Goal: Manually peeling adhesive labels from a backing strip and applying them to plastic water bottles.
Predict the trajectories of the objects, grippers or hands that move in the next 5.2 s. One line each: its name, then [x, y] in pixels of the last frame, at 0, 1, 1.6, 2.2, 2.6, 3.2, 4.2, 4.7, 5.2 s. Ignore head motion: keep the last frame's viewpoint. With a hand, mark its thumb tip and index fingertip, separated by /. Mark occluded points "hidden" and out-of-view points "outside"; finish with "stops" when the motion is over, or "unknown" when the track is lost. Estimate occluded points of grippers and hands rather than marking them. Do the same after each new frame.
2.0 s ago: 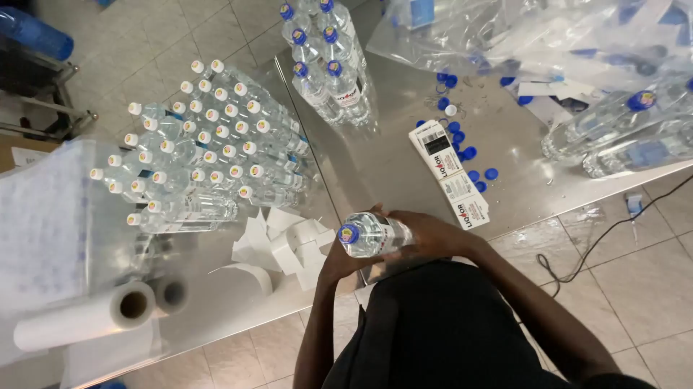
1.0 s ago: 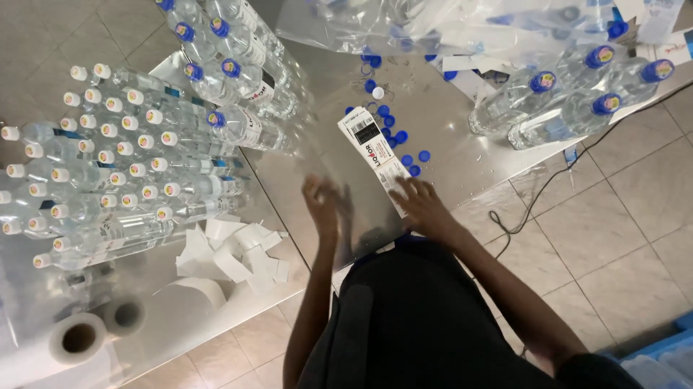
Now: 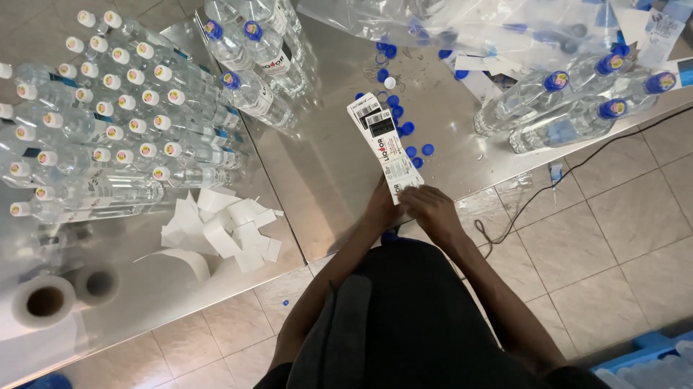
blue-capped water bottle: [518, 105] [518, 105] [492, 123] [319, 201] [317, 205] [289, 215] stops
printed LIQUOR label: [392, 157] [358, 183] [233, 256] [227, 256] [223, 250] [246, 250] [253, 267] [202, 289] [217, 255]
small white backing paper piece: hidden hidden hidden hidden hidden hidden [259, 199] [196, 236] [196, 236]
left hand: [412, 195]/[409, 172] [321, 187]/[325, 171] [187, 260]/[194, 265] [204, 259]/[202, 250] [208, 258]/[201, 244] [239, 248]/[234, 235] [240, 265]/[235, 243] [189, 291]/[180, 282] [202, 260]/[188, 253]
right hand: [406, 203]/[397, 201] [440, 183]/[440, 169] [480, 114]/[540, 97] [294, 187]/[313, 153] [292, 195]/[307, 162] [251, 256]/[240, 238] [270, 187]/[272, 185] [213, 225]/[223, 235] [231, 240]/[231, 245]

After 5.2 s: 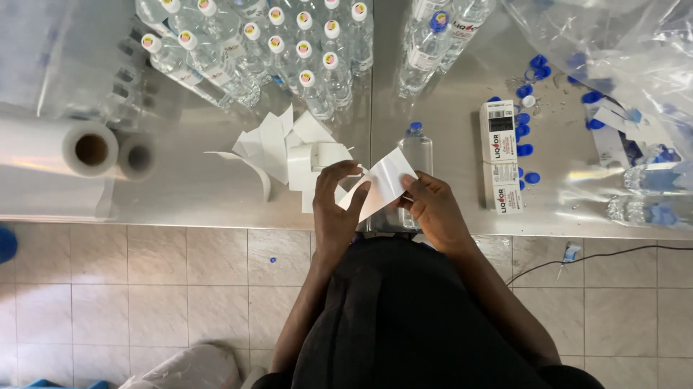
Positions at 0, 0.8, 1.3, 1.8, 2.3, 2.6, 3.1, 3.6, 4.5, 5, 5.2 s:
printed LIQUOR label: [381, 184] [417, 180] [432, 158] [448, 159] [450, 164] [450, 164] [437, 154] [445, 158] [444, 161] [481, 156] [517, 143]
long white backing paper piece: hidden hidden hidden [389, 155] [385, 157] [369, 158] [378, 159] [394, 151] [400, 156] [342, 157] [303, 144]
left hand: [368, 182]/[358, 169] [382, 187]/[387, 181] [399, 182]/[404, 175] [373, 169]/[394, 150] [397, 171]/[420, 173] [378, 168]/[392, 161] [392, 177]/[397, 165] [416, 180]/[417, 155] [389, 179]/[399, 165] [329, 162]/[341, 154] [303, 152]/[293, 147]
right hand: [401, 176]/[391, 181] [427, 188]/[420, 186] [405, 188]/[428, 157] [447, 168]/[439, 163] [462, 168]/[452, 155] [487, 161]/[459, 150] [440, 176]/[441, 153] [460, 172]/[453, 154] [463, 171]/[455, 152] [497, 164]/[503, 144] [510, 165]/[537, 141]

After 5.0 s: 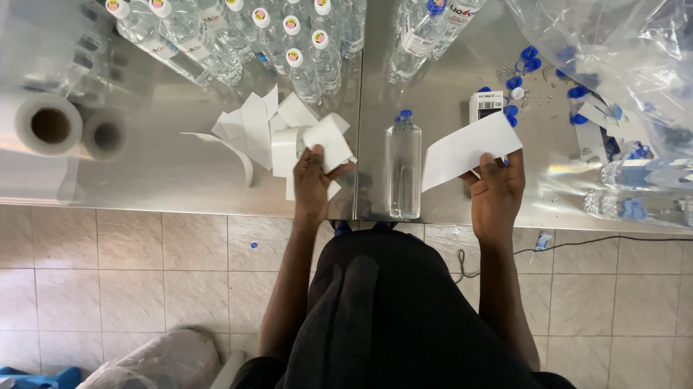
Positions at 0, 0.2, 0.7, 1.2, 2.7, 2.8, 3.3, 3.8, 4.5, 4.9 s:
printed LIQUOR label: [471, 148] [508, 136] [394, 151] [403, 157] [414, 141] [413, 140] [411, 139] [411, 139] [404, 141] [393, 143]
long white backing paper piece: [328, 143] [287, 127] [279, 133] stops
left hand: [315, 148]/[327, 140] [287, 136]/[276, 130] [404, 188]/[401, 165] [397, 174]/[391, 149] [403, 136]/[385, 138] [403, 135]/[385, 137] [401, 134]/[383, 134] [399, 136]/[381, 137] [393, 134]/[377, 137] [356, 128]/[375, 123]
right hand: [487, 157]/[494, 136] [500, 158]/[528, 135] [407, 183]/[394, 166] [449, 204]/[451, 199] [436, 136]/[438, 153] [435, 136]/[437, 153] [435, 133]/[435, 151] [434, 133]/[436, 151] [423, 137]/[424, 153] [439, 130]/[469, 107]

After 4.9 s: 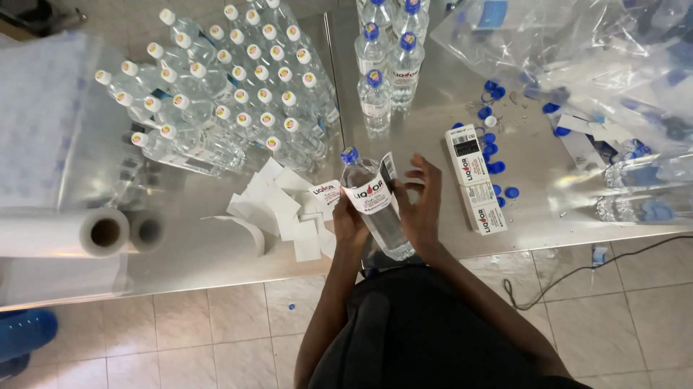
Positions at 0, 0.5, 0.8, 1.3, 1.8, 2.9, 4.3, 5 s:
blue-capped water bottle: [376, 205] [362, 210] [363, 224] [417, 246] [418, 258] [401, 276] [397, 97] [402, 99]
printed LIQUOR label: [368, 194] [365, 222] [367, 235] [400, 226] [424, 216] [402, 263] [397, 99] [401, 103]
left hand: [339, 187]/[355, 178] [343, 188]/[363, 182] [352, 203]/[363, 196] [396, 227]/[378, 155] [419, 295]/[399, 249] [401, 301]/[419, 246] [393, 107]/[351, 83] [407, 220]/[390, 199]
right hand: [396, 179]/[418, 154] [348, 238]/[384, 185] [361, 258]/[386, 201] [395, 268]/[399, 224] [411, 252]/[430, 210] [408, 275]/[396, 230] [460, 160]/[485, 135] [624, 209]/outside

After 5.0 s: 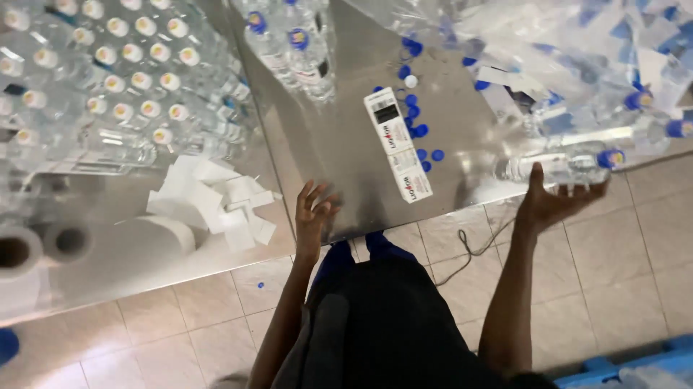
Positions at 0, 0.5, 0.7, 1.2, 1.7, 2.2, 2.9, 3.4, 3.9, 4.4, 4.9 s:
blue-capped water bottle: [561, 166] [344, 186] [330, 188] [334, 182] stops
printed LIQUOR label: hidden hidden hidden [389, 143] [397, 143] [411, 163] [400, 182] [340, 203] [317, 227] [315, 240] [328, 234]
left hand: [327, 203]/[312, 181] [285, 232]/[279, 213] [271, 242]/[269, 225] [287, 231]/[293, 220] [407, 208]/[407, 187] [416, 206]/[426, 177] [346, 178]/[349, 167] [331, 220]/[330, 200] [303, 256]/[298, 223] [292, 247]/[294, 226] [280, 220]/[294, 208]
right hand: [537, 167]/[605, 173] [319, 189]/[354, 148] [302, 188]/[332, 153] [403, 203]/[399, 172] [424, 167]/[419, 162] [445, 206]/[430, 204] [460, 203]/[460, 194] [348, 220]/[351, 195] [315, 239]/[316, 232] [307, 245]/[304, 234] [315, 241]/[300, 227]

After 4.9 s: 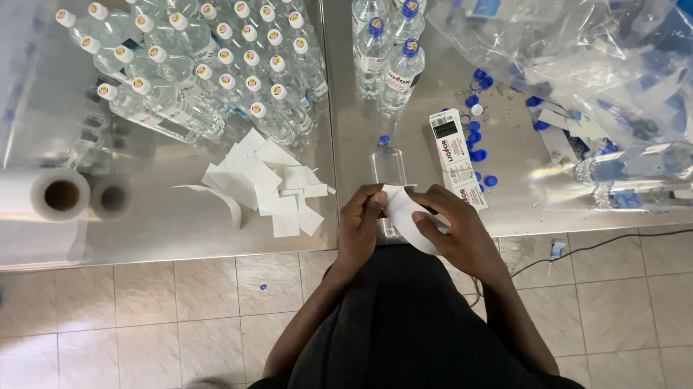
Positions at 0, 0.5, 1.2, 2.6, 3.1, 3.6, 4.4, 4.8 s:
printed LIQUOR label: [412, 218] [406, 219] [386, 189] [408, 179] [431, 178] [438, 179] [445, 181] [437, 182]
small white backing paper piece: hidden [364, 190] [268, 182] hidden hidden hidden hidden hidden
long white backing paper piece: hidden hidden hidden [391, 180] [383, 172] [382, 174] [364, 173] [378, 182]
left hand: [376, 195]/[389, 187] [370, 185]/[374, 183] [288, 182]/[261, 166] [368, 189]/[379, 187] [352, 196]/[375, 170] [383, 184]/[405, 188] [363, 170]/[388, 187] [398, 187]/[405, 180]
right hand: [417, 214]/[404, 200] [407, 213]/[394, 197] [405, 188]/[402, 180] [474, 211]/[415, 173] [429, 182]/[422, 174] [441, 180]/[437, 179] [436, 183]/[440, 167] [436, 170]/[416, 192]

